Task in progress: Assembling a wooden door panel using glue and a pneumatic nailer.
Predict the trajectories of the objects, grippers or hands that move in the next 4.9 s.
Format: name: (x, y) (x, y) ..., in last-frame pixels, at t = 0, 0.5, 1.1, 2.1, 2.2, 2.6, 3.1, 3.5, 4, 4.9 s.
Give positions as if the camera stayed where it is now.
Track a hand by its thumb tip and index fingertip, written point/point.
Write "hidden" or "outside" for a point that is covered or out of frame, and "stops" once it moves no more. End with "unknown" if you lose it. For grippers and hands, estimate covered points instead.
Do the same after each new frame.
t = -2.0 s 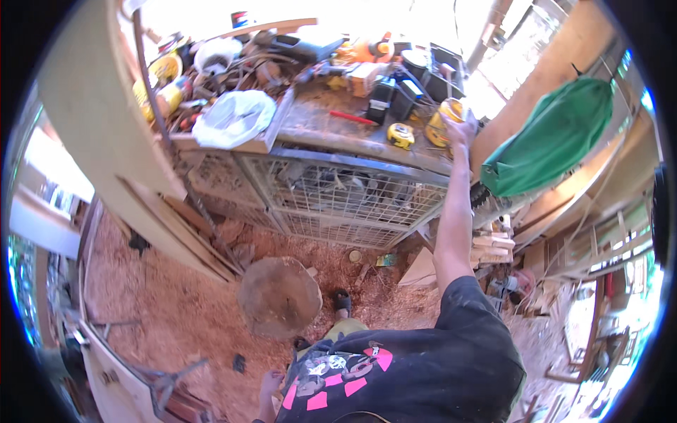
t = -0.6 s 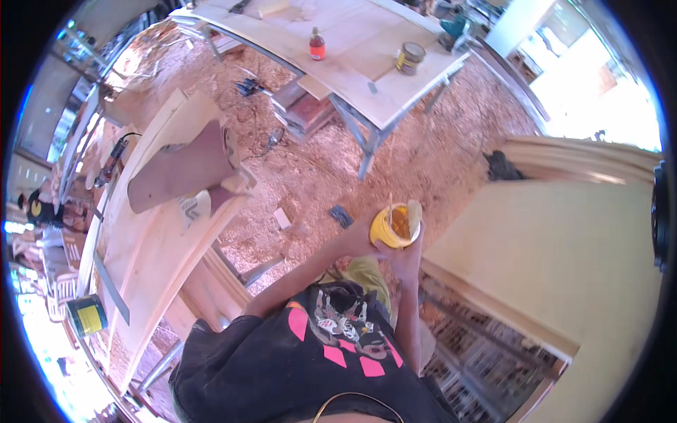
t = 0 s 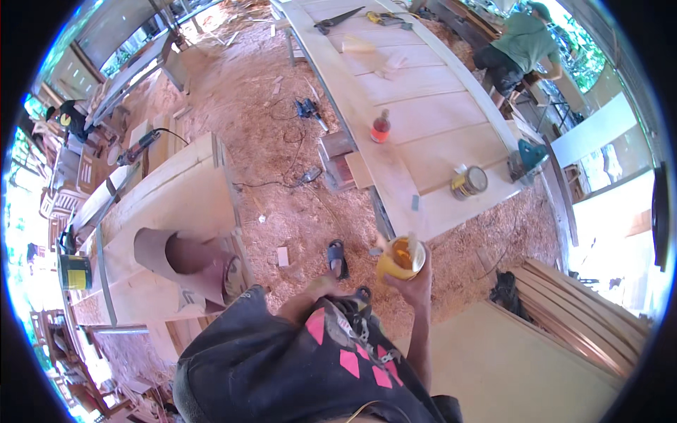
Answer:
yellow glue tub: (401, 260) (332, 116) (331, 61) (320, 36) stops
flat wooden glue spreader stick: (385, 246) (319, 106) (325, 54) hidden hidden hidden (318, 14) stops
blue and black power blower with white nozzle: (308, 110) (308, 110) (308, 110) (308, 110) (308, 110) (308, 110) (308, 110) (308, 110) (308, 110) (305, 128)
left hand: (344, 289)/(341, 280) (348, 215)/(342, 207) (259, 148)/(256, 154) (253, 46)/(253, 46) (257, 33)/(257, 33) (292, 17)/(299, 13) outside (293, 13)/(292, 13) (299, 27)/(305, 25) (306, 22)/(314, 23)
right hand: (384, 274)/(414, 242) (331, 149)/(349, 121) (330, 82)/(351, 72) (320, 64)/(336, 67) (322, 60)/(336, 66) (325, 84)/(337, 84) (317, 83)/(329, 83) (311, 82)/(321, 85) (315, 56)/(322, 57) (303, 133)/(302, 138)

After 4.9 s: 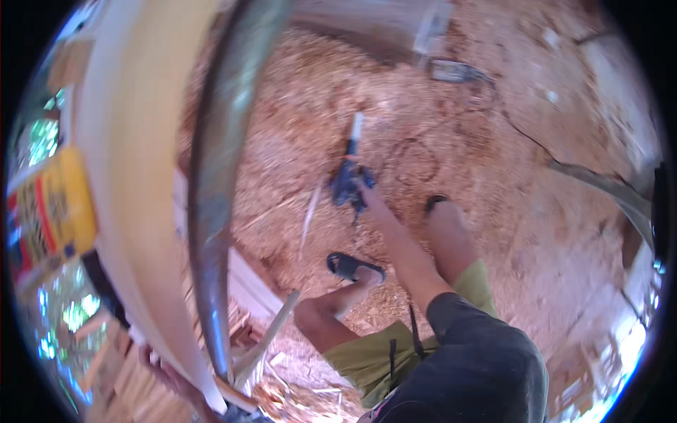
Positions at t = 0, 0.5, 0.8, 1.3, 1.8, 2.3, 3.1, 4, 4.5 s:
blue and black power blower with white nozzle: (350, 180) (400, 365) outside hidden hidden hidden hidden outside (470, 309)
left hand: (158, 361)/(149, 343) (185, 339)/(159, 333) (193, 347)/(172, 336) (185, 368)/(170, 365) (183, 349)/(165, 342) (186, 336)/(163, 325) (186, 339)/(167, 326) (205, 391)/(195, 396) (193, 365)/(183, 361)
right hand: (356, 181)/(361, 181) (457, 311)/(450, 317) outside unknown

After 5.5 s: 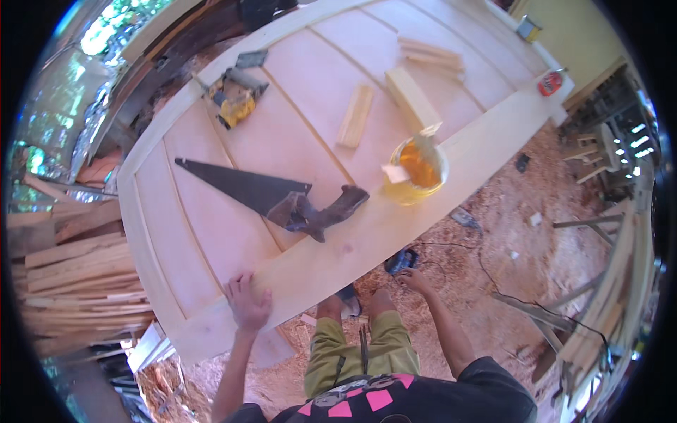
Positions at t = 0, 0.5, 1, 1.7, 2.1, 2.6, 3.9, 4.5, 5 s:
flat wooden glue spreader stick: (398, 173) (398, 173) (398, 173) (398, 173) (398, 173) (398, 173) (416, 198) (450, 194) (468, 232)
short flat wooden strip: (431, 54) (431, 54) (431, 55) (418, 41) (267, 194) (220, 261) (368, 218) (361, 218) (304, 242)
left hand: (267, 293)/(250, 275) (278, 285)/(261, 268) (275, 321)/(260, 309) (254, 255)/(250, 248) (250, 171)/(288, 144) (206, 249)/(215, 228) (402, 227)/(399, 168) (394, 228)/(390, 173) (274, 189)/(305, 180)
right hand: (401, 276)/(401, 273) (452, 119)/(458, 115) (432, 68)/(446, 63) (425, 32)/(404, 47) (296, 197)/(301, 190) (416, 196)/(411, 159) (432, 207)/(431, 197) (492, 207)/(493, 199) (532, 255)/(530, 241)

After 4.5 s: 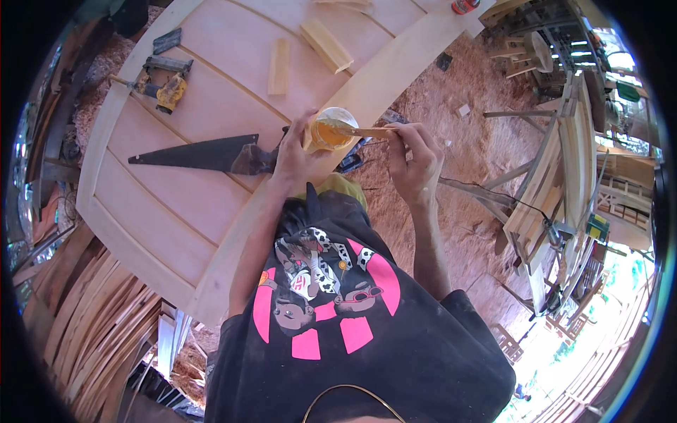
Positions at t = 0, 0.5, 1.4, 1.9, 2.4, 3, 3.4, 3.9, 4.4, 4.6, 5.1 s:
flat wooden glue spreader stick: (362, 131) (381, 145) (352, 139) (233, 178) (230, 180) (175, 226) (192, 231) (138, 229) (118, 259) (134, 259) (318, 157)
short flat wooden strip: (304, 153) (265, 186) (230, 196) (223, 214) (214, 215) (194, 193) (167, 181) (172, 197) (163, 187) (154, 180) (159, 199)
left hand: (329, 152)/(316, 114) (231, 154)/(252, 139) (209, 154)/(228, 133) (203, 157)/(230, 132) (192, 160)/(217, 132) (150, 159)/(164, 120) (120, 167)/(128, 131) (132, 168)/(144, 127) (114, 168)/(126, 124) (106, 174)/(111, 136) (119, 200)/(125, 170)
right hand: (393, 132)/(393, 127) (437, 153)/(436, 143) (412, 151)/(402, 142) (359, 157)/(332, 141) (374, 156)/(345, 140) (348, 184)/(309, 171) (345, 209)/(313, 191) (337, 163)/(304, 144) (317, 183)/(281, 163) (323, 197)/(286, 178) (429, 144)/(425, 137)

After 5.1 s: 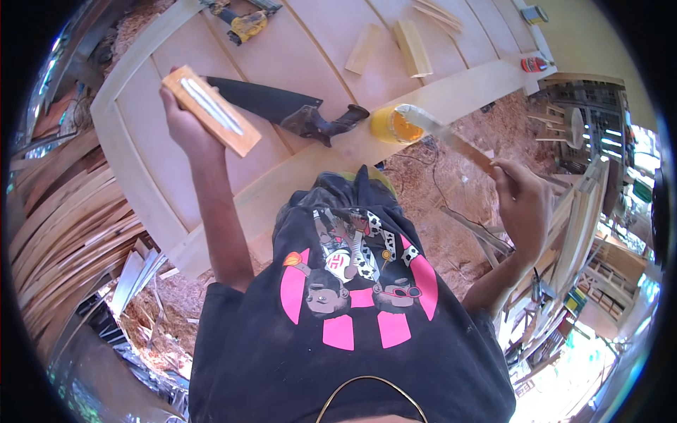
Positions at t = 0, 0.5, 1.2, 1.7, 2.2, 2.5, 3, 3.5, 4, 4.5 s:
flat wooden glue spreader stick: (450, 137) (424, 131) (459, 137) stops
short flat wooden strip: (212, 111) (207, 141) (197, 177) (200, 194) (180, 173) (184, 168) (181, 179) (174, 177) (204, 166) (200, 173)
left hand: (160, 95)/(182, 68) (161, 138)/(171, 117) (163, 184)/(158, 169) (189, 198)/(164, 190) (190, 168)/(158, 169) (200, 160)/(174, 162) (198, 175)/(173, 185) (190, 176)/(166, 183) (200, 154)/(182, 149) (209, 158)/(193, 142)
right hand: (502, 170)/(499, 163) (441, 132)/(444, 126) (243, 192)/(242, 174) (243, 204)/(243, 189) (218, 156)/(209, 134) (189, 153)/(165, 159) (185, 164)/(155, 173) (174, 164)/(160, 163) (197, 130)/(194, 124) (219, 150)/(194, 139)

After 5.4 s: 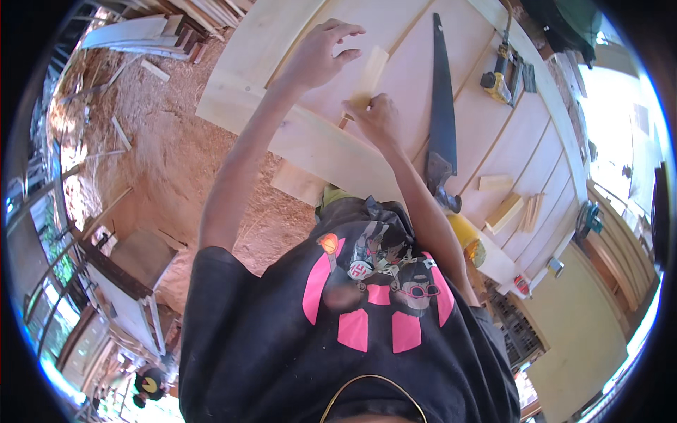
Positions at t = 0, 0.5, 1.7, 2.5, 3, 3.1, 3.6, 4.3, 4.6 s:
short flat wooden strip: (368, 78) (353, 80) (349, 92) (350, 100) (348, 102) (349, 102) (347, 102) (341, 98) (343, 97)
left hand: (358, 55)/(363, 32) (362, 65)/(365, 40) (365, 84)/(361, 52) (368, 91)/(363, 57) (369, 92)/(363, 58) (369, 93)/(363, 59) (364, 92)/(361, 56) (359, 88)/(354, 54) (356, 86)/(358, 55)
right hand: (344, 105)/(371, 106) (329, 103)/(356, 108) (318, 116)/(341, 123) (322, 119)/(343, 128) (323, 121)/(343, 129) (323, 120)/(343, 129) (321, 120)/(342, 132) (316, 117)/(335, 128) (317, 117)/(334, 129)

